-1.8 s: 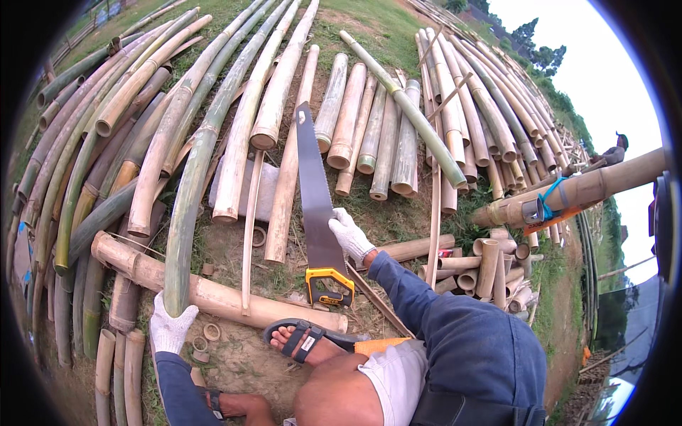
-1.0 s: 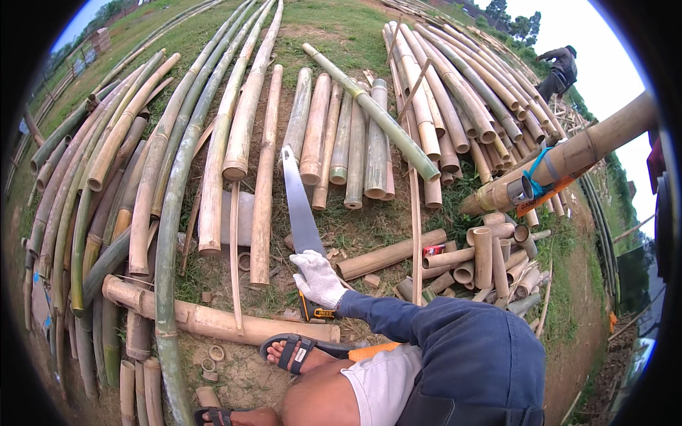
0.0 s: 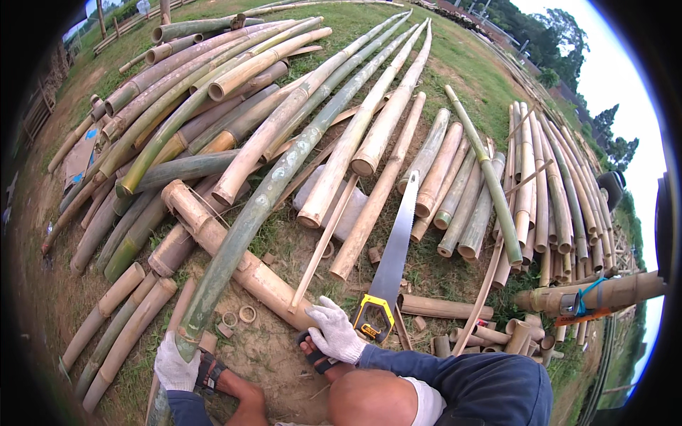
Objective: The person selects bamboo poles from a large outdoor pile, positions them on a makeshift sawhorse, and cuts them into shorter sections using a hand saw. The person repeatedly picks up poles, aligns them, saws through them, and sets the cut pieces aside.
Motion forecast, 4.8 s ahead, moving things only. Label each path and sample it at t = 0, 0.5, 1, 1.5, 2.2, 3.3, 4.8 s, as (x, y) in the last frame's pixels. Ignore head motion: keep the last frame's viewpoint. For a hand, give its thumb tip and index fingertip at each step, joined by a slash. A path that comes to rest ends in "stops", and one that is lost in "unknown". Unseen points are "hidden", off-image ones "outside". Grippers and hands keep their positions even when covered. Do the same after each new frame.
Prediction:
long green bamboo pole: (259, 202) (226, 241) (199, 292) (198, 336) (200, 350) (200, 350) (244, 254)
split tan bamboo measuring strip: (181, 307) (181, 307) (181, 307) (181, 307) (181, 307) (156, 425) (177, 401)
left hand: (194, 356)/(169, 333) outside/(131, 422) (213, 309)/(189, 291) (189, 405)/(165, 393) (178, 359)/(160, 345) (188, 395)/(173, 387) (223, 340)/(193, 317)
right hand: (314, 330)/(310, 310) (298, 353)/(290, 333) (301, 338)/(291, 324) (304, 340)/(295, 325) (304, 338)/(293, 324) (197, 345)/(163, 340) (372, 320)/(373, 301)

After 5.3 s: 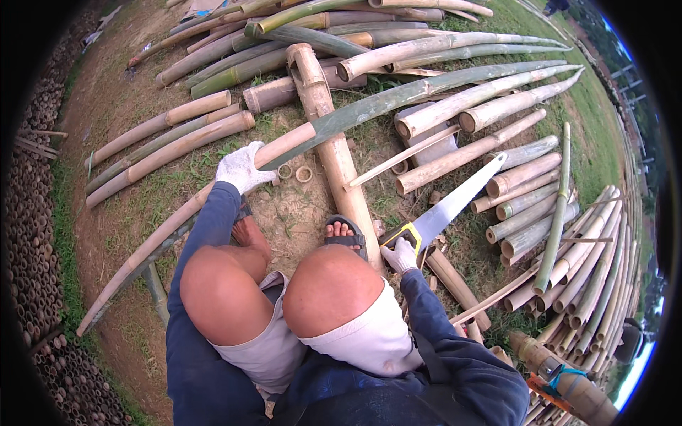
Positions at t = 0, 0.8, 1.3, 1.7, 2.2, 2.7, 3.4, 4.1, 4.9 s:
hand saw with yellow and black handle: (437, 218) (349, 155) (336, 158) (366, 173) (377, 187) (332, 134) (354, 188) (354, 181) (340, 134)
long green bamboo pole: (339, 120) (350, 115) (338, 121) (340, 122) (353, 117) (338, 122) (332, 125) (330, 121) (361, 108)
split tan bamboo measuring strip: (192, 206) (191, 206) (186, 209) (203, 194) (219, 183) (187, 202) (177, 173) stops
left hand: (275, 176)/(261, 147) (276, 175)/(262, 148) (276, 175)/(261, 149) (272, 178)/(256, 152) (268, 178)/(257, 152) (259, 159)/(244, 148) (276, 175)/(262, 154) (274, 167)/(259, 151) (268, 169)/(256, 148)
right hand: (382, 247)/(396, 246) (355, 217)/(357, 199) (351, 213)/(360, 188) (365, 238)/(373, 215) (371, 261)/(379, 235) (338, 190)/(347, 167) (379, 266)/(386, 243) (388, 266)/(392, 238) (330, 189)/(337, 159)

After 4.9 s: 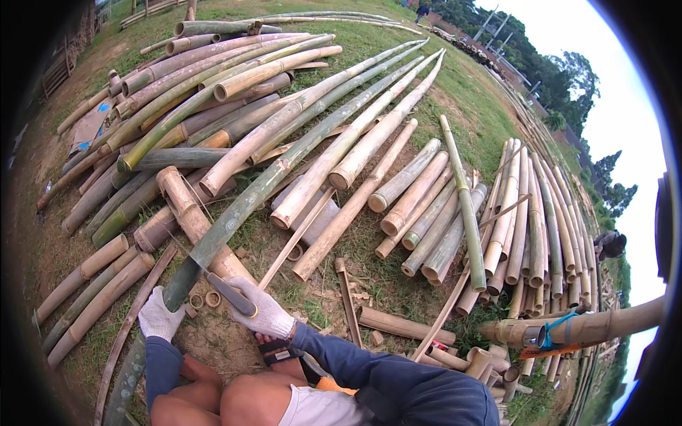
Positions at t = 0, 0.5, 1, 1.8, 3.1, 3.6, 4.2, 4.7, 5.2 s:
hand saw with yellow and black handle: (211, 277) (267, 322) (271, 319) (245, 293) (239, 293) (219, 281) (228, 289) (264, 301) (265, 306)
long green bamboo pole: (237, 215) (227, 220) (213, 238) (211, 243) stops
right hand: (235, 313)/(229, 283) (310, 371)/(303, 340) (314, 364)/(306, 339) (287, 329)/(277, 306) (288, 333)/(278, 307) (253, 309)/(243, 286) (266, 322)/(257, 298) (307, 338)/(293, 319) (314, 349)/(313, 340)

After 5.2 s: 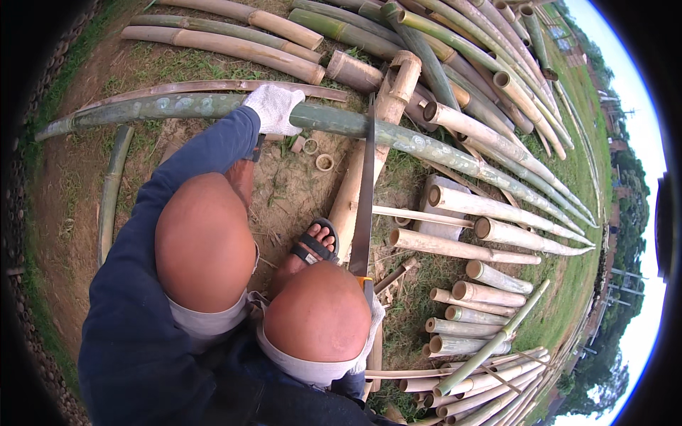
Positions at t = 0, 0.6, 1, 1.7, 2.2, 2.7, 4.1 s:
hand saw with yellow and black handle: (362, 224) (359, 233) (370, 142) (364, 159) (369, 138) (363, 169) (368, 136)
right hand: (346, 291)/(352, 285) (339, 301)/(351, 287) (353, 198)/(371, 182) (346, 220)/(364, 202) (351, 195)/(368, 178) (349, 220)/(368, 200) (351, 190)/(368, 172)

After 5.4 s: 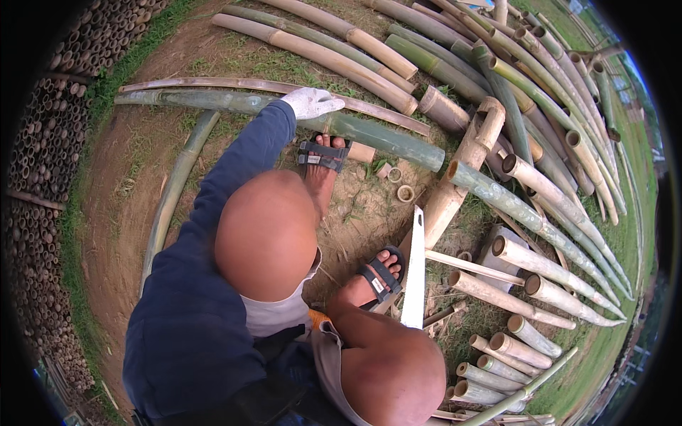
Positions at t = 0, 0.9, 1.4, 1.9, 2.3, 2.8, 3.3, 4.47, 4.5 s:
hand saw with yellow and black handle: (415, 277) hidden hidden hidden hidden hidden hidden (444, 294) (444, 294)
green bamboo section with white blotches: (304, 117) (257, 107) (201, 162) (135, 246) (145, 238) (122, 213) stops
left hand: (343, 105)/(335, 103) (225, 86)/(242, 90) (175, 150)/(191, 143) (118, 264)/(129, 259) (131, 245)/(139, 250) (166, 212)/(164, 218) (187, 197)/(174, 182) (398, 171)/(418, 144) (379, 158)/(402, 131)
right hand: (416, 375)/(426, 379) (450, 161)/(454, 157) (424, 138)/(444, 116) (289, 137)/(284, 118) (334, 151)/(333, 125) (390, 183)/(393, 155) (405, 242)/(414, 221) (445, 312)/(450, 305) (445, 312)/(450, 305)

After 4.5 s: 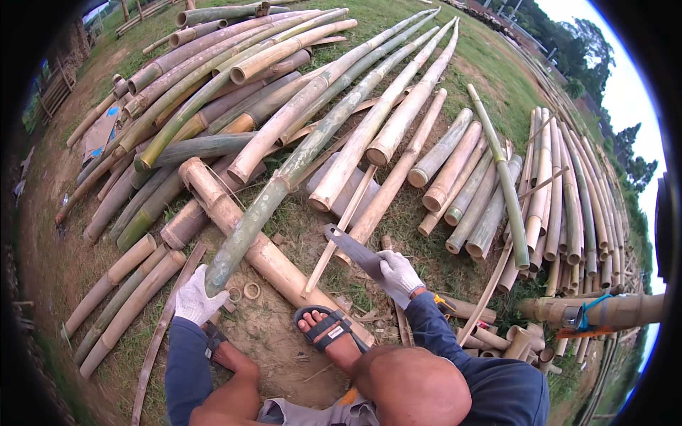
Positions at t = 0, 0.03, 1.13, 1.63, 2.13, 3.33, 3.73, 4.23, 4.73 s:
hand saw with yellow and black handle: (364, 258) (365, 258) (357, 279) (363, 274) (365, 278) (362, 294) stops
long green bamboo pole: (288, 173) (280, 183) (254, 199) (211, 273) (205, 296) (205, 296) (226, 263) (231, 260) (232, 247)
split tan bamboo measuring strip: (162, 325) (162, 325) (162, 325) (162, 325) (172, 328) (196, 291) (217, 275) (212, 264) (200, 273)
left hand: (229, 292)/(208, 263) (216, 305)/(195, 276) (189, 323)/(164, 303) (167, 354)/(154, 344) (169, 332)/(165, 324) (184, 345)/(172, 342) (196, 317)/(179, 314) (198, 314)/(176, 304) (193, 307)/(176, 303)
right hand: (383, 261)/(378, 253) (383, 261)/(378, 252) (368, 276)/(362, 268) (373, 271)/(368, 261) (370, 260)/(366, 249) (262, 226)/(239, 217) (252, 232)/(232, 211) (230, 244)/(226, 224) (290, 300)/(285, 279)

